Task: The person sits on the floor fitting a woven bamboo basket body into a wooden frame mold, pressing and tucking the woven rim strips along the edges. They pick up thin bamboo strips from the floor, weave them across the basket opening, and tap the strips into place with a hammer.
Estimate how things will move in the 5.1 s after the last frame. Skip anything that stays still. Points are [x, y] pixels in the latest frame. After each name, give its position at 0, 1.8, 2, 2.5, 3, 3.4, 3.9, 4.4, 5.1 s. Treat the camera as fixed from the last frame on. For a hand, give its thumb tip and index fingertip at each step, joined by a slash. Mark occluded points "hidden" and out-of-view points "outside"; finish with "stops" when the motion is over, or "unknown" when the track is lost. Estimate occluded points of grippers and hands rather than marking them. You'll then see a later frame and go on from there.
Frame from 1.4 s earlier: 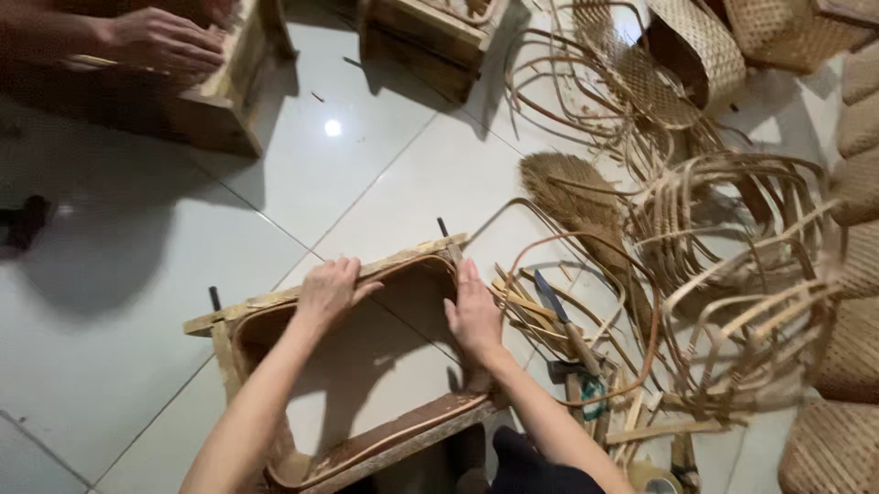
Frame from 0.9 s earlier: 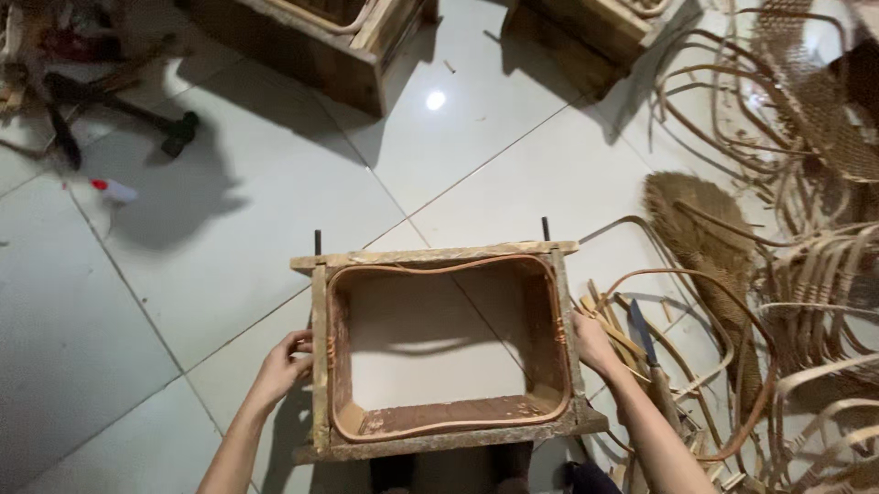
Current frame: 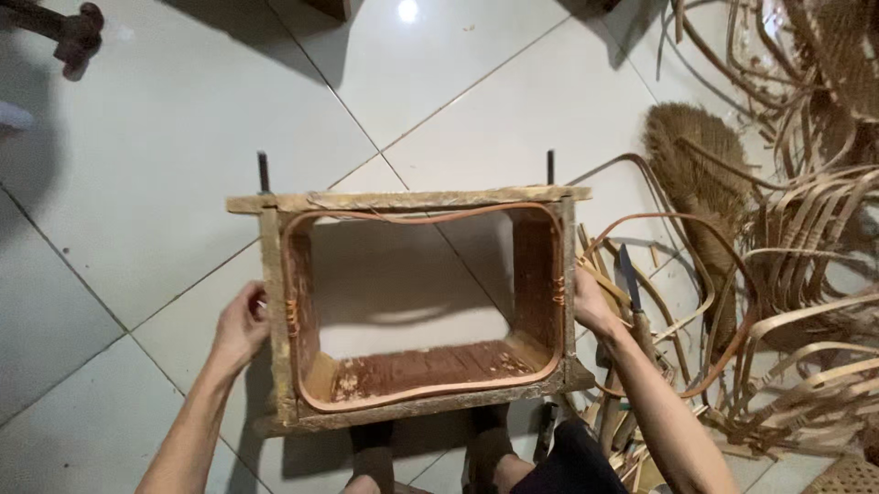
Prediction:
wooden frame mold: [423, 305] [412, 280] stops
rattan rim hoop: [666, 305] [755, 280] [850, 265] [596, 229] [455, 233] [429, 233] [425, 232] [423, 238] [419, 240]
rattan rim hoop: [424, 306] [411, 272] stops
left hand: [274, 312]/[272, 291] outside outside [424, 394]/[450, 370] [334, 357]/[342, 341] [325, 375]/[328, 356] [325, 378]/[319, 362] [346, 402]/[316, 373] [340, 402]/[316, 374]
right hand: [552, 291]/[550, 278] [682, 373]/[700, 357] [744, 420]/[772, 403] [748, 440]/[747, 406] [568, 312]/[593, 274] [535, 307]/[555, 263] [537, 300]/[562, 257] [539, 320]/[564, 277] [538, 318]/[559, 274]

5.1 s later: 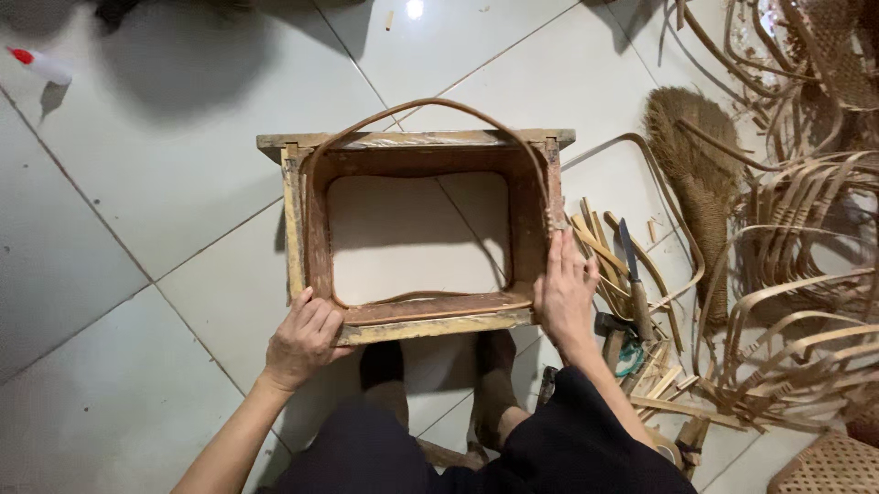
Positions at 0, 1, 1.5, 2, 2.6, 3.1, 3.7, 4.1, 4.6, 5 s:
rattan rim hoop: [429, 211] [423, 228] [423, 230] [422, 232] [425, 237] [432, 237] [428, 240] [416, 243] stops
left hand: [354, 348]/[334, 319] [346, 354]/[328, 323] [345, 348]/[321, 325] [339, 356]/[331, 320] [355, 344]/[336, 314] [312, 213]/[294, 212] [343, 191]/[336, 165] [438, 171]/[439, 151] [438, 179]/[441, 159] [439, 164]/[440, 148]
right hand: [543, 276]/[563, 231] [542, 332]/[530, 304] [534, 324]/[543, 322] [574, 334]/[563, 319] [453, 149]/[426, 130] [465, 169]/[438, 149] [458, 173]/[437, 153] [514, 195]/[531, 151] [552, 235]/[561, 187] [525, 273]/[564, 220]

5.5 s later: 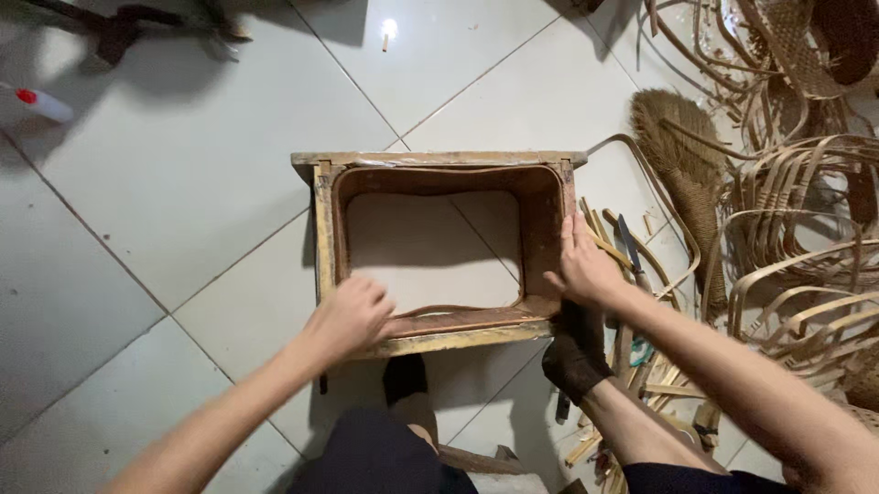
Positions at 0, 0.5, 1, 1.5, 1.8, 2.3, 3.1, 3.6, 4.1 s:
rattan rim hoop: [448, 250] [445, 257] [452, 248] [459, 241] [459, 240] [462, 231] [457, 246] stops
rattan rim hoop: [434, 255] [434, 255] [434, 255] [434, 255] [434, 255] [434, 255] [435, 261] [434, 276] [432, 273]
left hand: [399, 328]/[377, 312] [349, 337]/[351, 328] [368, 312]/[375, 297] [343, 177]/[340, 160] [343, 176]/[341, 159] [360, 365]/[361, 315] [412, 325]/[422, 322] [417, 338]/[439, 330] [409, 335]/[420, 336]
right hand: [548, 272]/[572, 215] [584, 310]/[563, 292] [556, 311]/[554, 313] [469, 173]/[467, 167] [475, 166]/[469, 158] [474, 341]/[459, 318] [449, 304]/[439, 308] [466, 321]/[447, 325] [459, 324]/[449, 325]

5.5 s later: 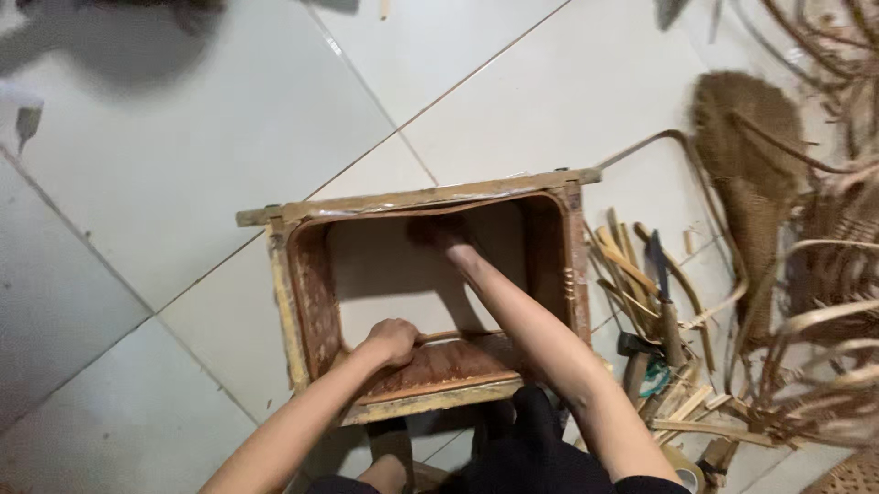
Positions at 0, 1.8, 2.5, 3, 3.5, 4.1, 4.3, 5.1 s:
woven bamboo basket body: hidden outside outside [118, 411] [103, 334] [43, 277] [459, 339] [470, 297]
left hand: [412, 350]/[413, 346] outside outside outside [157, 405]/[160, 391] outside/[292, 476] [393, 460]/[420, 452] [457, 271]/[462, 237]

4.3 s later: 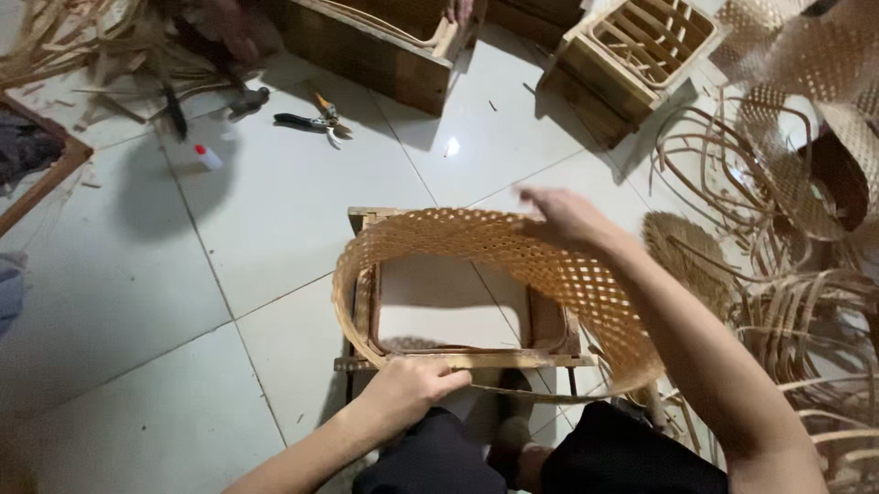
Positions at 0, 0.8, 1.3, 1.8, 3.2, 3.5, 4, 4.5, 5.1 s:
woven bamboo basket body: [494, 295] [498, 290] [500, 289] [437, 240] [466, 296] [469, 296] [469, 290] [471, 286] [457, 298]
left hand: [442, 378]/[462, 372] [492, 269]/[498, 245] [497, 263]/[499, 254] [257, 212]/[242, 168] [393, 267]/[366, 281] [401, 264]/[370, 279] [452, 286]/[453, 268] [454, 282]/[457, 276] [466, 295]/[465, 288]
right hand: [516, 228]/[516, 186] [512, 286]/[512, 264] [531, 289]/[511, 258] [494, 251]/[479, 245] [466, 283]/[466, 281] [459, 281]/[460, 284] [457, 284]/[461, 283] [567, 282]/[585, 258] [541, 301]/[540, 286]

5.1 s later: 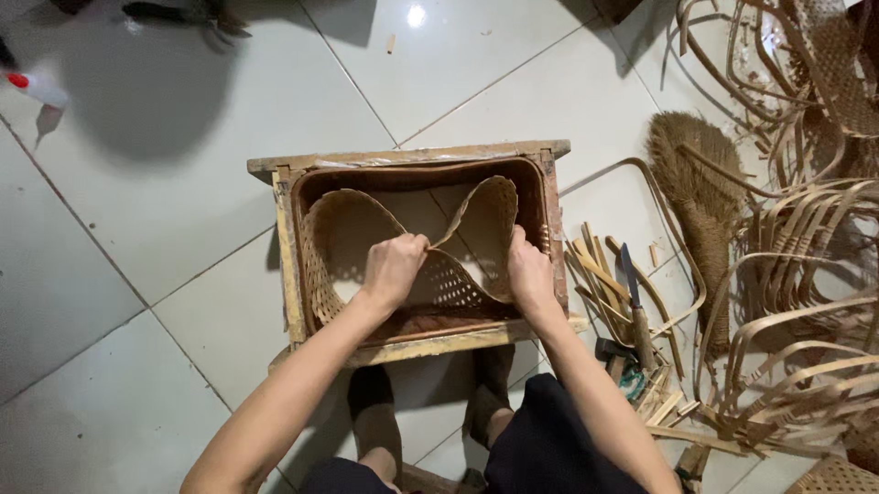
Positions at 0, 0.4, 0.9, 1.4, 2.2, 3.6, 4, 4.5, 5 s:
left hand: [425, 250]/[424, 242] [451, 295]/[448, 280] [312, 194]/[303, 150] [416, 283]/[402, 227] [448, 361]/[457, 318] [311, 193]/[301, 140] [362, 211]/[354, 145] [425, 196]/[416, 159] [431, 189]/[418, 155]
right hand: [517, 248]/[516, 229] [526, 255]/[530, 230] [481, 187]/[474, 141] [467, 213]/[456, 193] [428, 314]/[408, 308] [419, 203]/[421, 182] [440, 178]/[435, 170] [447, 185]/[443, 169] [430, 178]/[438, 159]

